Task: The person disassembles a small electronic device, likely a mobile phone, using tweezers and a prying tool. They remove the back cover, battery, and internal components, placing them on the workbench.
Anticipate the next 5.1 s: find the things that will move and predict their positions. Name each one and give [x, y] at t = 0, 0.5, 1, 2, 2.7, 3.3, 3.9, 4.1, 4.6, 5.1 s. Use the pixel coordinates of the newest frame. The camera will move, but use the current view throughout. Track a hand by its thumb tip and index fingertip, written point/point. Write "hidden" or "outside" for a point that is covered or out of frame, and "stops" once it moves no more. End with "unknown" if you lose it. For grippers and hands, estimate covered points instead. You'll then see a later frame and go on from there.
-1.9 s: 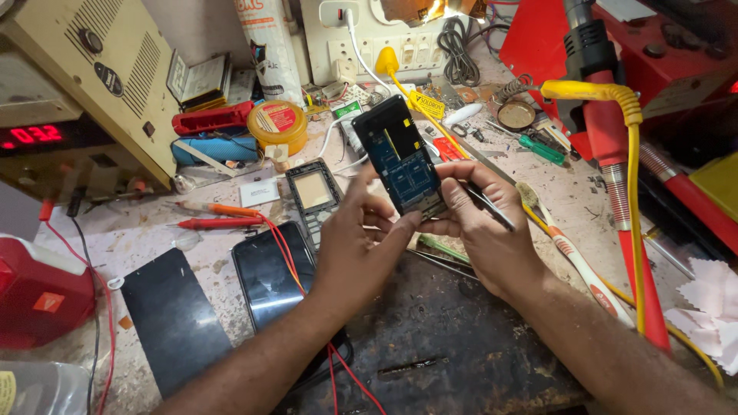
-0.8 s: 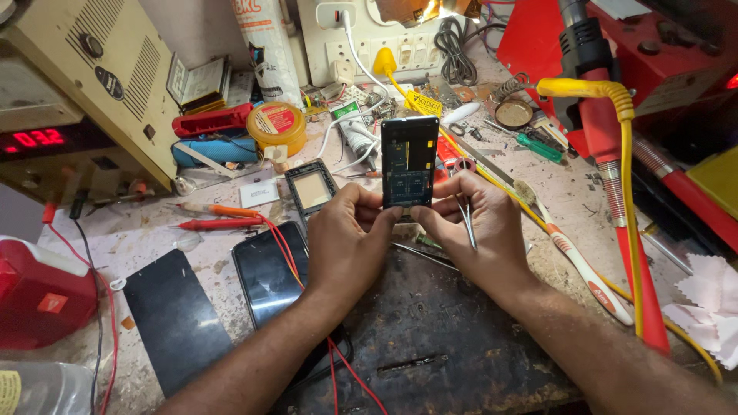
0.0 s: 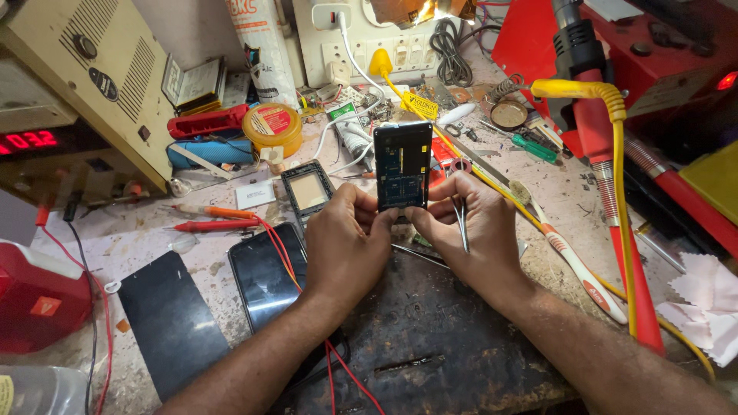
blue phone circuit board with display: [402, 169] [421, 157] [406, 164] [397, 195] [408, 199] [431, 164] [371, 188] [377, 211] [394, 234] [395, 245]
black phone housing frame: [402, 166] [423, 152] [402, 160] [404, 189] [410, 193] [424, 162] [361, 178] [375, 202] [396, 221] [398, 231]
black tweezers: [461, 224] [481, 208] [483, 201] [490, 213] [495, 220] [499, 182] [482, 205] [488, 191] [516, 161] [527, 164]
left hand: [391, 211]/[377, 214] [377, 194]/[378, 182] [398, 214]/[405, 177] [385, 197]/[379, 181] [395, 205]/[394, 189] [382, 195]/[379, 142] [341, 172]/[386, 158] [344, 173]/[400, 182] [397, 209]/[413, 200] [396, 207]/[420, 195]
right hand: [412, 213]/[430, 202] [422, 199]/[436, 190] [431, 195]/[427, 195] [446, 181]/[440, 187] [432, 203]/[442, 178] [466, 164]/[458, 147] [446, 181]/[430, 171] [458, 173]/[453, 144] [474, 165]/[479, 143] [465, 173]/[493, 152]

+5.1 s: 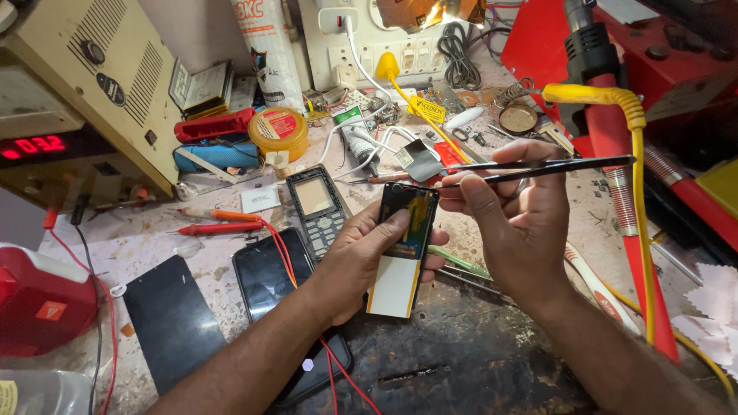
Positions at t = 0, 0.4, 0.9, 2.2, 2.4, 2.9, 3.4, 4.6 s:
blue phone circuit board with display: [400, 250] [390, 239] [391, 250] [401, 257] [400, 255] [400, 260] [408, 263] [417, 267]
black phone housing frame: [404, 236] [393, 227] [397, 234] [403, 243] [402, 243] [405, 246] [413, 249] [423, 253]
black tweezers: [536, 169] [520, 162] [548, 148] [524, 171] [522, 175] [514, 153] [528, 171] [490, 155]
left hand: [402, 211]/[426, 199] [390, 203]/[408, 178] [409, 214]/[409, 222] [399, 216]/[422, 201] [401, 215]/[422, 197] [407, 222]/[429, 208] [414, 226]/[434, 209] [425, 231]/[444, 221]
right hand: [472, 178]/[501, 157] [466, 178]/[490, 157] [490, 161]/[509, 140] [459, 187]/[484, 159] [453, 194]/[480, 167] [457, 186]/[473, 163] [455, 192]/[481, 162] [459, 180]/[462, 161]

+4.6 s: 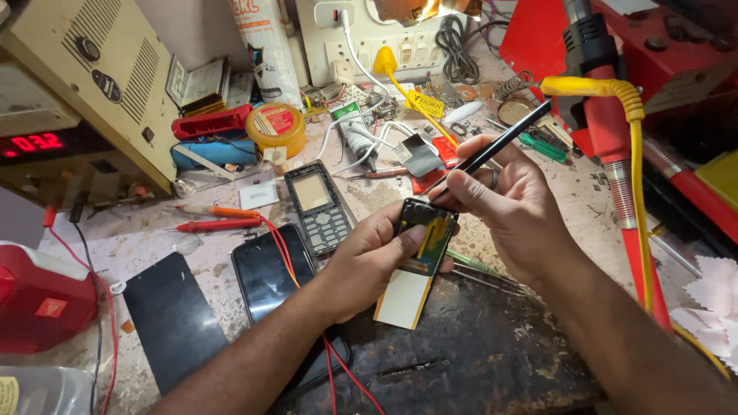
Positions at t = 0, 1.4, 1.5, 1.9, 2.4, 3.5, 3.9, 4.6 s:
blue phone circuit board with display: [416, 263] [398, 238] [399, 238] [390, 229] [390, 226] [409, 234] [408, 237] [442, 198]
black phone housing frame: [422, 249] [396, 231] [396, 232] [387, 221] [384, 217] [405, 231] [407, 233] [351, 203]
black tweezers: [489, 150] [474, 163] [474, 162] [479, 147] hidden hidden hidden [467, 221]
left hand: [424, 226]/[443, 217] [389, 197]/[405, 178] [389, 198]/[405, 181] [380, 192]/[390, 175] [381, 193]/[389, 176] [409, 205]/[414, 161] [410, 206]/[416, 166] [343, 183]/[337, 163]
right hand: [458, 175]/[461, 156] [453, 178]/[448, 166] [453, 178]/[448, 165] [456, 171]/[467, 138] [420, 204]/[431, 159] [432, 191]/[428, 177] [432, 193]/[427, 181] [489, 145]/[483, 138]

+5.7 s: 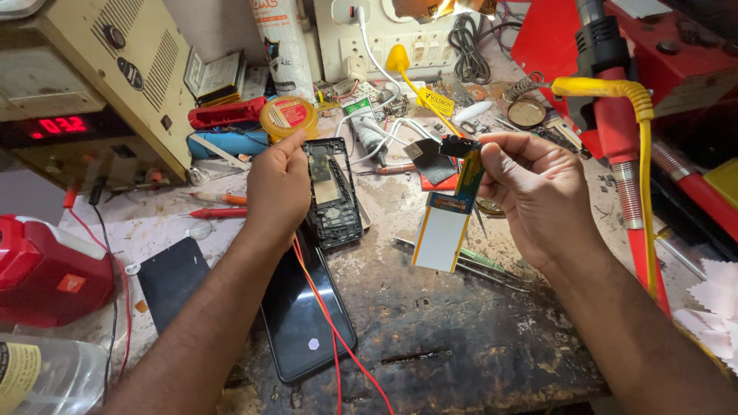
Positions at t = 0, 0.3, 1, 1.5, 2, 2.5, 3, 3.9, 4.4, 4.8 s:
blue phone circuit board with display: [450, 204] [451, 206] [430, 211] [409, 192] [412, 198] [412, 192] [430, 175] [434, 176] [441, 179] [446, 181]
left hand: [304, 151]/[303, 131] [293, 142]/[304, 118] [443, 228]/[434, 178] [389, 190]/[419, 169] [389, 184]/[426, 177] [407, 192]/[432, 186] [409, 208]/[404, 195] [426, 221]/[425, 191] [426, 259]/[446, 231] [434, 259]/[446, 232]
right hand: [491, 150]/[483, 143] [488, 152]/[480, 145] [486, 159]/[481, 151] [416, 243]/[427, 162] [419, 260]/[424, 176] [423, 240]/[418, 168] [492, 158]/[445, 168] [479, 168]/[449, 167] [470, 183]/[438, 157] [484, 169]/[447, 160]

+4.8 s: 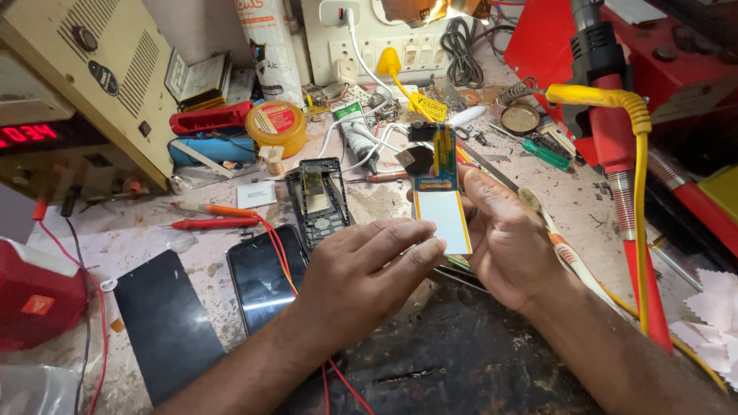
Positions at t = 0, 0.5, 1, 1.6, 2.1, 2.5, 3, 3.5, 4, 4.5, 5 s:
blue phone circuit board with display: [438, 188] [425, 201] [422, 205] [424, 205] [427, 201] [427, 201] [426, 201] [426, 201] [427, 201] [402, 193] [399, 214]
long steel tweezers: [458, 278] [458, 278] [458, 278] [458, 278] [458, 278] [458, 278] [458, 278] [458, 278] [458, 278] [458, 278] [435, 256]
green-handled screwdriver: [459, 263] [459, 263] [459, 263] [459, 263] [459, 263] [459, 263] [459, 263] [459, 263] [459, 263] [459, 263] [482, 236]
left hand: [427, 269]/[439, 241] [434, 253]/[392, 180] [418, 244]/[369, 159] [414, 245]/[376, 154] [415, 245]/[373, 155] [414, 244]/[371, 157] [413, 240]/[393, 169] [406, 243]/[416, 199] [406, 243]/[416, 200] [391, 224]/[361, 146] [382, 242]/[383, 186]
right hand: [477, 176]/[439, 166] [450, 194]/[436, 178] [456, 205]/[445, 172] [447, 206]/[447, 165] [462, 206]/[458, 158] [460, 211]/[452, 161] [460, 210]/[451, 162] [460, 212]/[452, 163] [460, 213]/[452, 163] [442, 203]/[447, 174] [442, 269]/[442, 242]

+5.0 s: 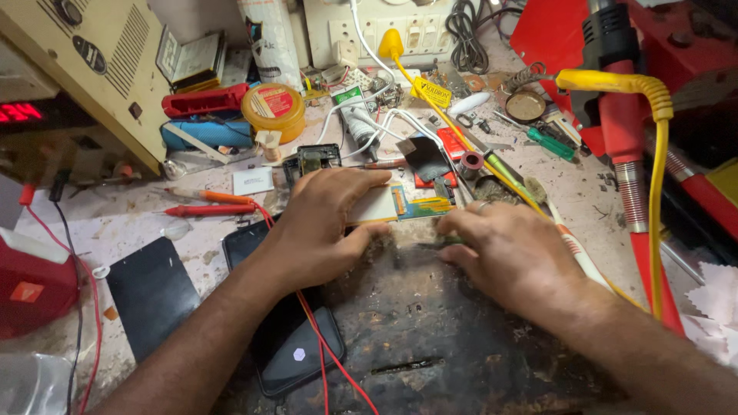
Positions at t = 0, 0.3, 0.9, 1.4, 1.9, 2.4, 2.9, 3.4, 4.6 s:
blue phone circuit board with display: [399, 203] [415, 244] [413, 259] [413, 261] [420, 262] [417, 249] stops
long steel tweezers: [436, 246] [475, 223] [509, 234] [489, 224] [489, 224] hidden hidden hidden hidden
green-handled screwdriver: [477, 226] [492, 217] [503, 220] [499, 209] [499, 209] hidden hidden hidden hidden
white and orange toothbrush: [573, 246] [604, 205] [599, 246] stops
left hand: [382, 230]/[383, 174] [393, 267]/[407, 217] [385, 271]/[407, 209] [392, 280]/[382, 197] [401, 283]/[400, 203] [393, 251]/[379, 182] [406, 255]/[388, 191] [411, 256]/[399, 191] [406, 252]/[401, 168]
right hand: [441, 258]/[442, 231] [484, 235]/[482, 205] [543, 242]/[546, 235] [528, 267]/[520, 253] [524, 266]/[525, 250] [455, 234]/[439, 226] [466, 241]/[463, 235] [452, 245]/[444, 234] [438, 256]/[429, 246]

